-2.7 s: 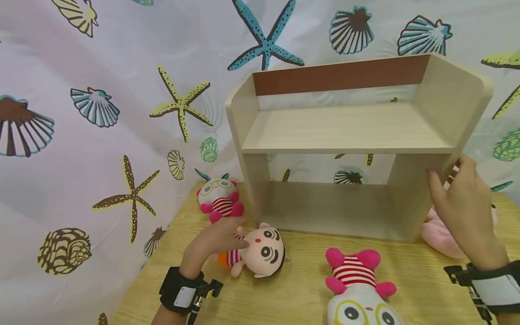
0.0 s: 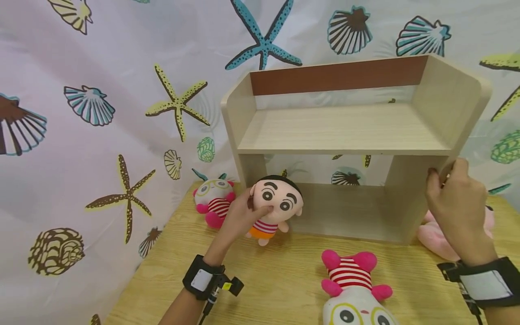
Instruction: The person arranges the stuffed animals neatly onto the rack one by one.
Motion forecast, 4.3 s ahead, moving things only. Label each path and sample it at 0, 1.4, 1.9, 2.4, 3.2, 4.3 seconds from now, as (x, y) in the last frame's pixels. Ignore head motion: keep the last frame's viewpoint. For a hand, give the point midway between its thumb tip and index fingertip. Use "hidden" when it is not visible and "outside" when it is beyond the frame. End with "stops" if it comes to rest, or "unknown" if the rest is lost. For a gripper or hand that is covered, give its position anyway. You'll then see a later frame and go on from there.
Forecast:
cartoon boy plush doll: (271, 208) (284, 186) (287, 184) (287, 181) (289, 179) (290, 177)
left hand: (269, 197) (280, 177) (281, 174) (281, 172) (281, 170) (281, 167)

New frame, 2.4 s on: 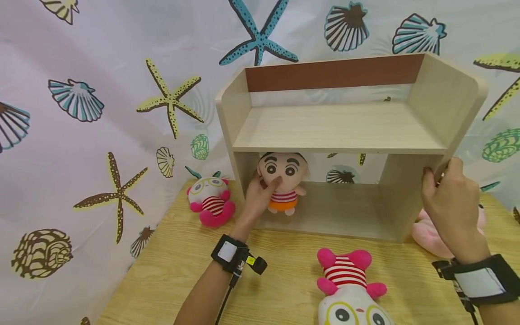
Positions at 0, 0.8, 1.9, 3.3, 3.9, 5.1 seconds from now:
left hand: (277, 170) (276, 168) (277, 165) (280, 164) (277, 169) (228, 175)

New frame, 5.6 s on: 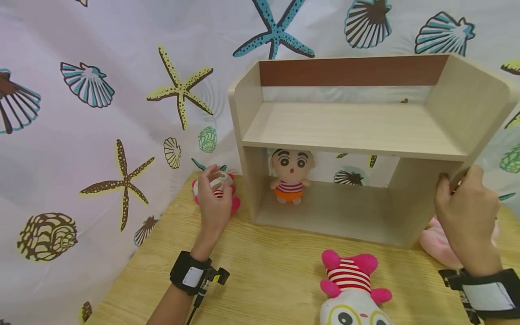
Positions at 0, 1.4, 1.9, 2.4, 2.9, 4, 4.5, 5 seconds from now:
pink panda plush with glasses: (218, 190) (220, 193) (219, 193) (219, 193) (219, 193) (220, 187) (220, 180) (219, 177)
left hand: (226, 173) (209, 188) (209, 193) (213, 194) (216, 199) (219, 199) (219, 194) (218, 190)

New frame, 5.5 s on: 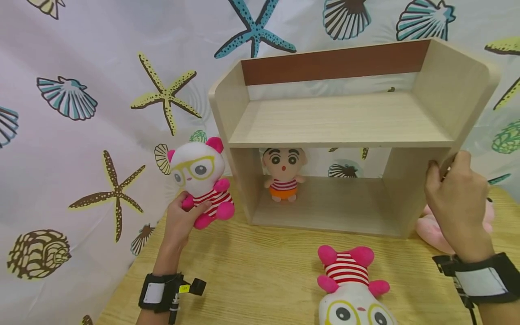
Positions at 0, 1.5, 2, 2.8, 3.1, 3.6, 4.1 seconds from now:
pink panda plush with glasses: (202, 182) (268, 193) (287, 195) (307, 193) (317, 194) (326, 189) (335, 187)
left hand: (210, 193) (265, 199) (282, 201) (301, 198) (308, 198) (319, 195) (329, 192)

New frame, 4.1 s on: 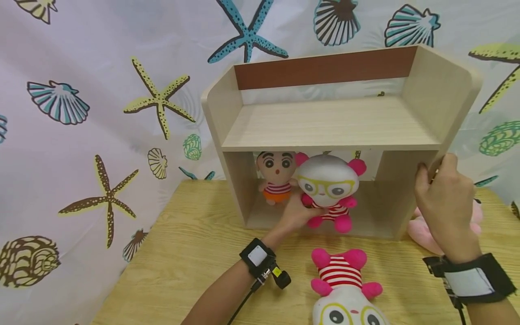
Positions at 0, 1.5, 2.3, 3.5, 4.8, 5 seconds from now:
pink panda plush with glasses: (328, 190) (344, 185) (351, 184) (352, 180) stops
left hand: (323, 195) (335, 190) (341, 188) (345, 182) (329, 182) (337, 193)

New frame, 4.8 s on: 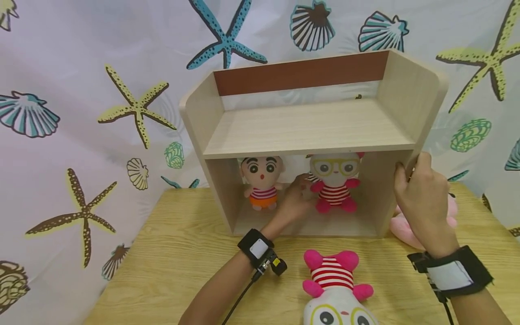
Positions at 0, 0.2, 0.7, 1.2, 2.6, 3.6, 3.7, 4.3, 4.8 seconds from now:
pink panda plush with glasses: (336, 292) (336, 292) (336, 292) (336, 292) (334, 297) (330, 299) stops
left hand: (313, 184) (321, 195) (339, 227) (348, 247) (351, 282) (341, 293) (340, 293) (334, 286) (316, 284)

